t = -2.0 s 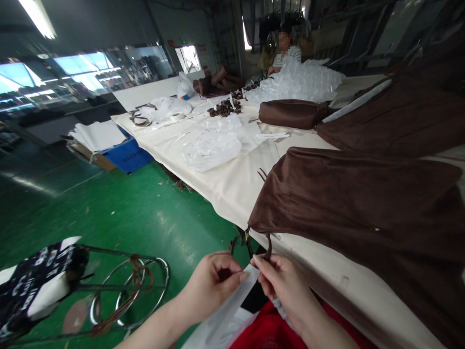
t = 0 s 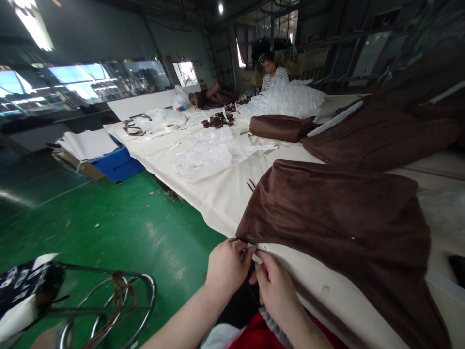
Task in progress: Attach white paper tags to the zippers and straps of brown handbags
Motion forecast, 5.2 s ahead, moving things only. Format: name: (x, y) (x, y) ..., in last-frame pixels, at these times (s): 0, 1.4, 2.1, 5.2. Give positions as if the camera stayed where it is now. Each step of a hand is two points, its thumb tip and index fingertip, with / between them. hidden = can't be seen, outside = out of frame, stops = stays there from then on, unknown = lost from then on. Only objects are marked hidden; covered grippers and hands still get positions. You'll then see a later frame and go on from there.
brown handbag with front zipper: (336, 211) (327, 212) (320, 211) (320, 214)
white paper strip: (248, 253) (221, 308) (234, 253) (234, 255)
left hand: (250, 247)/(248, 256) (240, 250)/(237, 268) (235, 250)/(234, 270) (237, 259)/(231, 274)
right hand: (259, 264)/(251, 254) (241, 252)/(244, 269) (238, 252)/(237, 256) unknown

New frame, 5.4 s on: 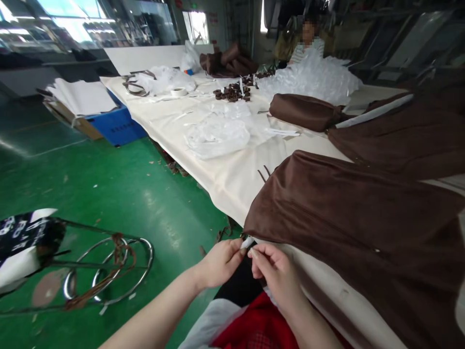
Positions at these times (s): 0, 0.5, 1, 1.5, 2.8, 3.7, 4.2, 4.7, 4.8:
brown handbag with front zipper: (356, 213) (339, 210) (336, 214) (340, 215) (345, 215) (355, 226) (362, 240) (403, 140) (341, 175)
white paper strip: (247, 243) (247, 243) (201, 302) (248, 252) (205, 305) (241, 290) (253, 262) hidden hidden
white paper strip: hidden hidden hidden hidden hidden outside outside (438, 277) (405, 252)
left hand: (248, 250)/(245, 262) (245, 238)/(239, 258) (244, 256)/(239, 265) (245, 260)/(244, 271) (239, 261)/(237, 267) (224, 273)/(224, 287) (276, 236)/(266, 232) outside/(395, 100) (391, 244)/(372, 211)
right hand: (253, 250)/(249, 260) (248, 253)/(245, 261) (245, 254)/(238, 258) (251, 254)/(249, 267) (243, 258)/(238, 266) (250, 256)/(243, 262) unknown

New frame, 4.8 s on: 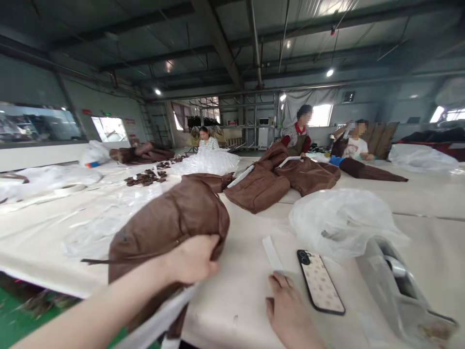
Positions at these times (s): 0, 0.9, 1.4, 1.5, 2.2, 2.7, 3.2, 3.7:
brown handbag with front zipper: (169, 238) (209, 283) (221, 276) stops
white paper strip: (273, 257) (290, 250) (217, 303) (204, 311) (213, 347) outside outside outside
left hand: (216, 261)/(218, 244) (144, 272)/(123, 263) (166, 269)/(161, 257) (187, 287)/(184, 285) (203, 345)/(201, 348) outside outside outside
right hand: (278, 296)/(271, 274) (282, 288)/(281, 271) (221, 343)/(208, 329) outside/(196, 343) (213, 316)/(219, 310) outside (209, 327)/(215, 318) (207, 335)/(211, 325)

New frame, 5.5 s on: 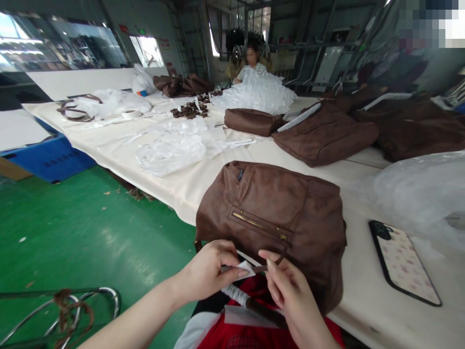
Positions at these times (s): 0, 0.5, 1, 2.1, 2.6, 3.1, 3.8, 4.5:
white paper strip: (241, 270) (260, 263) (272, 251) (277, 239) (221, 254) (218, 268) (279, 243) (277, 236)
phone in patterned case: (403, 262) (403, 262) (403, 262) (403, 262) (403, 262) (403, 262) (403, 262) (395, 236)
left hand: (250, 273)/(236, 285) (265, 262)/(250, 276) (276, 248)/(265, 263) (279, 236)/(278, 248) (270, 233)/(271, 243) (266, 255)/(276, 242) (271, 245)/(272, 255) (272, 236)/(277, 248)

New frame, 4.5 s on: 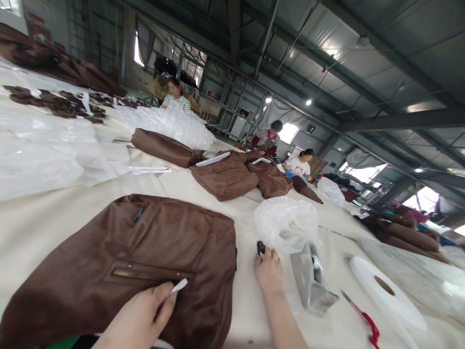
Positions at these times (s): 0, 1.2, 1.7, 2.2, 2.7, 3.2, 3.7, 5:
white paper strip: (177, 288) hidden hidden outside (168, 306) outside (169, 315) outside
phone in patterned case: (264, 254) (285, 266) stops
piece of clear tape: hidden (333, 291) (334, 307) (247, 297) (169, 311) hidden hidden hidden
right hand: (261, 257)/(267, 247) (335, 281)/(337, 284) (336, 306)/(335, 310) (250, 316)/(246, 324) (166, 312)/(168, 334) (161, 328)/(149, 342) (176, 309)/(169, 333) (162, 332)/outside

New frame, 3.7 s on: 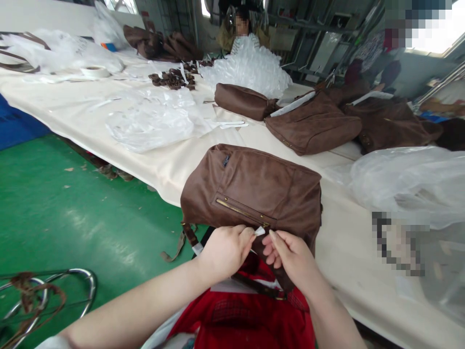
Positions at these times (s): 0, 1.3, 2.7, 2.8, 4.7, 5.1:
brown handbag with front zipper: (254, 197) (254, 197) (258, 209) (258, 209) outside hidden
white paper strip: (258, 234) (207, 295) (246, 279) (246, 279) hidden hidden
left hand: (252, 240)/(252, 241) (256, 247)/(248, 252) (169, 230)/(174, 226) (179, 226)/(181, 221) unknown
right hand: (267, 232)/(262, 245) (258, 241)/(252, 249) (310, 236)/(315, 228) (304, 231)/(304, 225) outside (315, 134)/(323, 127)

